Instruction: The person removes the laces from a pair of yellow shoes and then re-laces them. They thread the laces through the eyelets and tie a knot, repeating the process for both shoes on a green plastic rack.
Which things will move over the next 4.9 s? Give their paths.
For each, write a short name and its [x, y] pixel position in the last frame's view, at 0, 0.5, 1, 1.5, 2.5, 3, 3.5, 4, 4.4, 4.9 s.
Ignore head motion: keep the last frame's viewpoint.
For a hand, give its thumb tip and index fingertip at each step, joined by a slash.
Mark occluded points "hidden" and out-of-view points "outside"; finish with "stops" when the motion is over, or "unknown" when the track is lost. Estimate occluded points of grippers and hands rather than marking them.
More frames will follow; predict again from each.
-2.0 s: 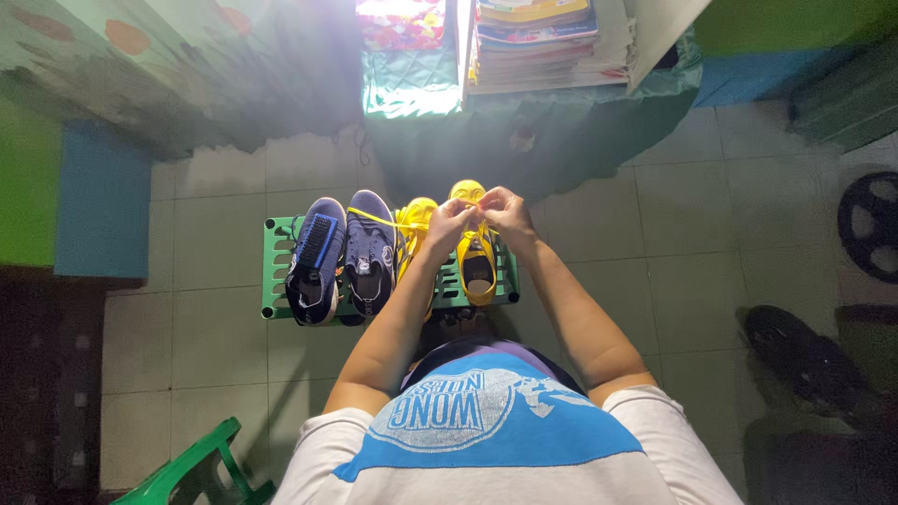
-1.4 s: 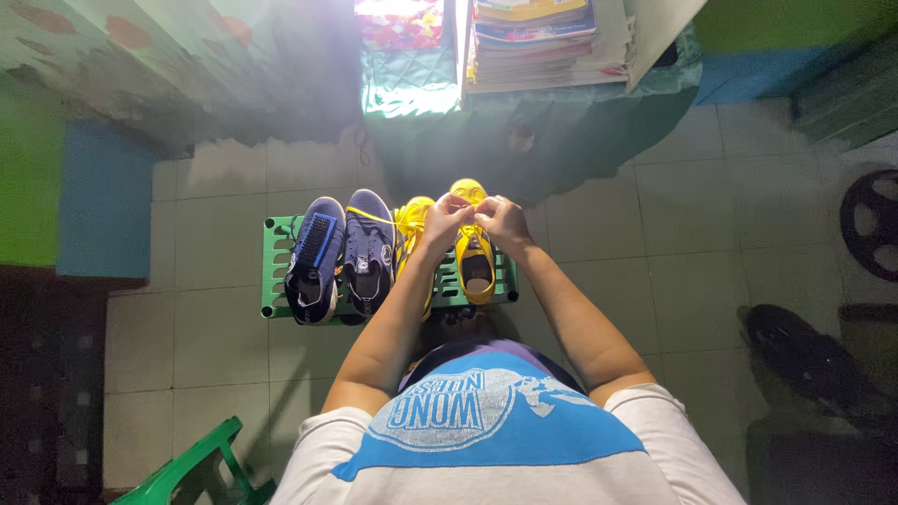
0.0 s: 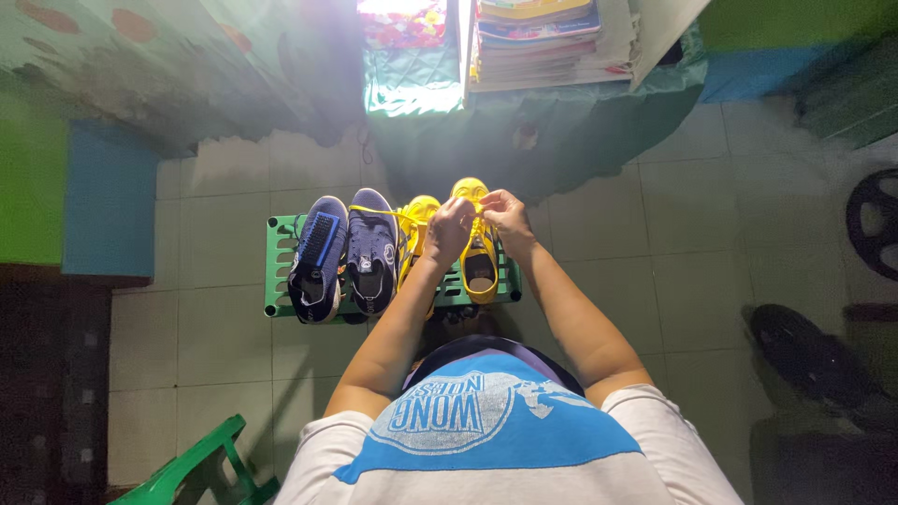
left hand: [471, 214]/[470, 211] [472, 216]/[468, 217] [449, 236]/[454, 237] [448, 256]/[450, 252] [437, 240]/[450, 227] [419, 220]/[426, 219] [445, 197]/[450, 192] [466, 203]/[459, 198] [448, 206]/[456, 199] [452, 193]/[458, 195]
right hand: [484, 213]/[483, 202] [481, 202]/[483, 198] [502, 191]/[505, 190] [504, 189]/[510, 188] [503, 212]/[497, 208] [494, 226]/[493, 221] [484, 221]/[485, 220] [476, 214]/[477, 217] [487, 218]/[480, 210] [484, 215]/[488, 213]

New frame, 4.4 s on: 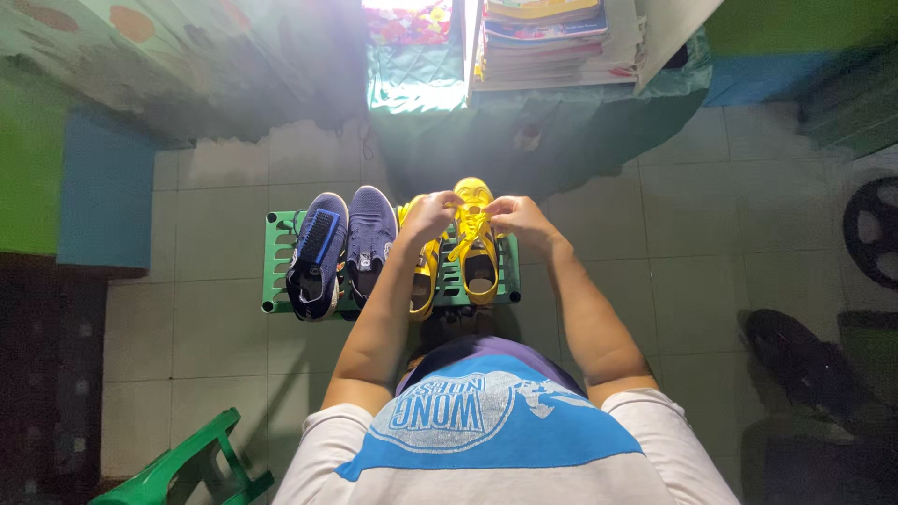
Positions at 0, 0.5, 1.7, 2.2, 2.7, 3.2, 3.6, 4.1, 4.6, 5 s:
left hand: [452, 207]/[460, 200] [457, 194]/[462, 196] [446, 194]/[451, 193] [471, 211]/[477, 211] [469, 212]/[473, 209] [472, 215]/[468, 210] [477, 219]/[476, 216] [476, 218]/[472, 214] [474, 221]/[472, 220] [465, 240]/[468, 240]
right hand: [492, 220]/[485, 212] [488, 217]/[492, 215] [484, 213]/[485, 213] [480, 211]/[480, 212] [483, 209]/[480, 204] [481, 212]/[482, 209] [480, 220]/[477, 207] [481, 219]/[486, 214] [488, 203]/[491, 199] [500, 203]/[504, 198]

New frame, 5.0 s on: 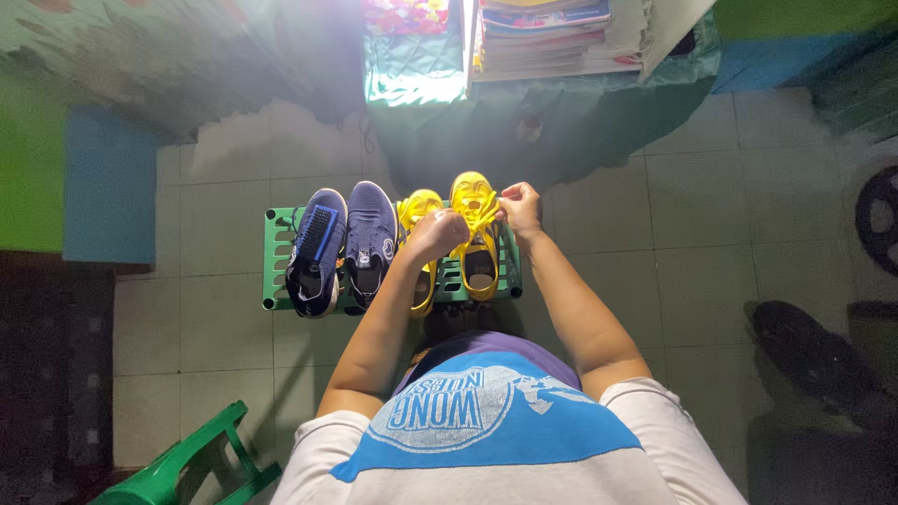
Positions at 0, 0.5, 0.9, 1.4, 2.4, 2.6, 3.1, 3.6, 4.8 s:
yellow sneaker: [477, 238] [477, 238] [477, 238] [477, 238] [467, 242] [467, 245] [468, 250] [456, 265] [451, 238]
yellow sneaker: [420, 247] [420, 247] [420, 247] [420, 247] [420, 247] [420, 247] [420, 247] [376, 280] [401, 256]
blue shoe brush: [317, 233] [317, 233] [317, 233] [317, 233] [317, 233] [317, 233] [317, 233] [317, 233] [351, 226]
yellow shoelace: [480, 219] [480, 224] [477, 222] [472, 219] [454, 230] stops
left hand: [463, 237]/[466, 238] [461, 250]/[464, 248] [464, 241]/[460, 229] [475, 244]/[465, 235] [465, 239]/[445, 224] [467, 242]/[446, 226] [469, 246]/[449, 228] [419, 238]/[403, 218] [350, 250]/[330, 223]
right hand: [500, 199]/[504, 194] [502, 194]/[508, 191] [503, 193]/[505, 194] [484, 209]/[482, 208] [478, 225]/[481, 207] [477, 227]/[482, 211] [479, 231]/[482, 215] [431, 236]/[440, 202] [351, 245]/[354, 226]

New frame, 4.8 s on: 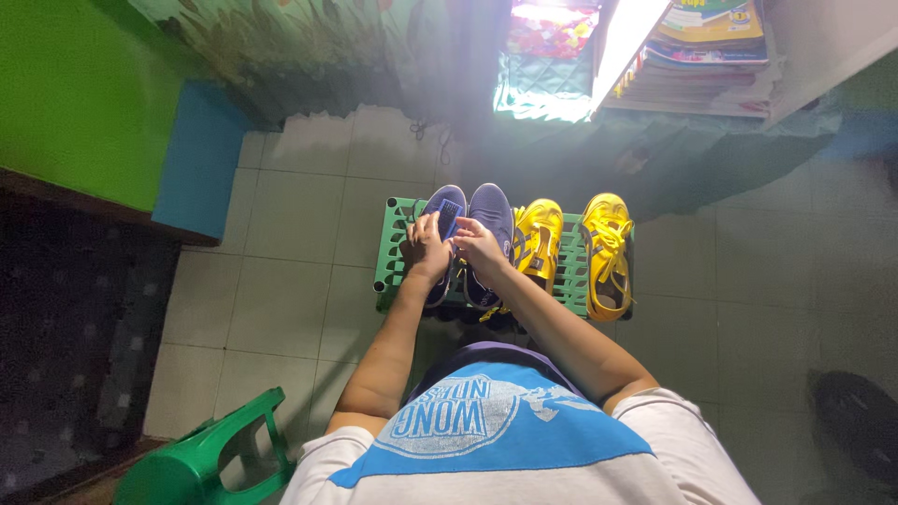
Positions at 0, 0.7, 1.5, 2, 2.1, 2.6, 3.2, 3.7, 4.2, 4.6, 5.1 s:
yellow sneaker: [536, 248] [536, 248] [536, 248] [529, 248] [529, 248] [537, 234] [544, 202] [521, 213] [530, 228] stops
blue shoe brush: [448, 220] [462, 225] [540, 219] [534, 224] [533, 226] [558, 209] [580, 185] [500, 217] [531, 177] [505, 206] [538, 168]
left hand: [449, 242]/[436, 213] [455, 231]/[441, 207] [536, 249]/[522, 214] [510, 252]/[514, 224] [511, 247]/[514, 223] [521, 237]/[518, 216] [513, 217]/[514, 197] [489, 214]/[503, 207] [492, 223]/[510, 210] [491, 212]/[510, 210] [492, 222]/[510, 209]
right hand: [454, 237]/[456, 220] [465, 232]/[468, 212] [540, 221]/[542, 206] [537, 239]/[546, 211] [528, 238]/[546, 215] [544, 228]/[573, 200] [565, 202]/[591, 178] [527, 233]/[514, 213] [547, 197]/[543, 170] [525, 220]/[514, 203] [548, 188]/[550, 161]

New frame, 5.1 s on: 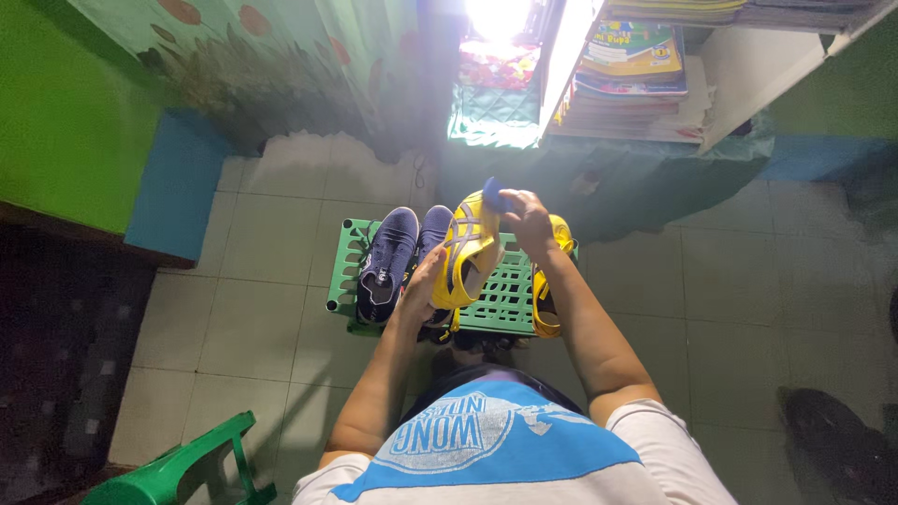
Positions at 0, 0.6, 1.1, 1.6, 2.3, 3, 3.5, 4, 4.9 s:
yellow sneaker: [467, 251] [464, 254] [462, 244] [457, 243] [447, 238] [446, 233] [450, 221] [458, 228] [481, 240]
blue shoe brush: [495, 196] [481, 205] [509, 193] [518, 193] [501, 198] [473, 214] [456, 237] [478, 204] [510, 183]
left hand: [441, 249]/[462, 235] [442, 250]/[462, 239] [427, 247]/[457, 249] [419, 245]/[452, 241] [420, 241]/[454, 233] [428, 235]/[456, 229] [420, 221]/[452, 215] [433, 227]/[460, 222] [451, 240]/[467, 223]
right hand: [502, 216]/[503, 190] [492, 222]/[485, 200] [514, 213]/[518, 191] [521, 210]/[526, 187] [509, 217]/[513, 191] [485, 234]/[480, 207] [475, 259]/[462, 233] [487, 218]/[482, 196] [517, 205]/[520, 177]

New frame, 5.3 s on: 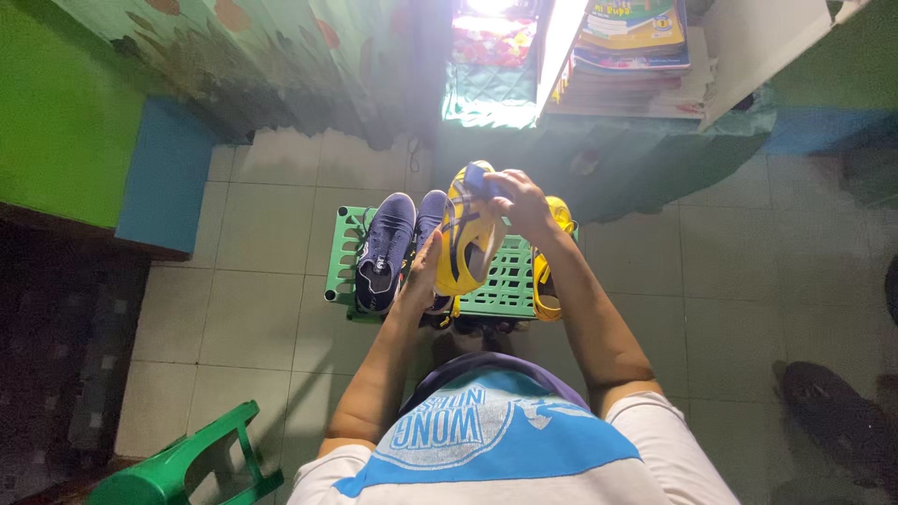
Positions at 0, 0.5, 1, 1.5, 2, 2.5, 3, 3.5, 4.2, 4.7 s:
yellow sneaker: [470, 230] [457, 226] [460, 227] [452, 225] [450, 223] [468, 222] [480, 238] [478, 255] [477, 269] [482, 264]
blue shoe brush: [480, 181] [491, 171] [512, 168] [496, 171] [473, 199] [521, 189] [509, 223] [496, 239] [471, 249] [407, 253]
left hand: [434, 230]/[455, 219] [420, 234]/[453, 231] [418, 232]/[452, 228] [425, 233]/[453, 227] [433, 224]/[461, 216] [443, 235]/[463, 222] [455, 242]/[482, 240] [454, 258]/[478, 259] [456, 265]/[456, 254] [410, 269]/[405, 253]
right hand: [494, 203]/[488, 177] [501, 195]/[501, 170] [517, 189]/[524, 164] [503, 195]/[508, 165] [483, 224]/[483, 193] [521, 205]/[530, 186] [512, 229]/[518, 214] [500, 249]/[505, 235] [476, 256]/[480, 238] [414, 264]/[416, 249]

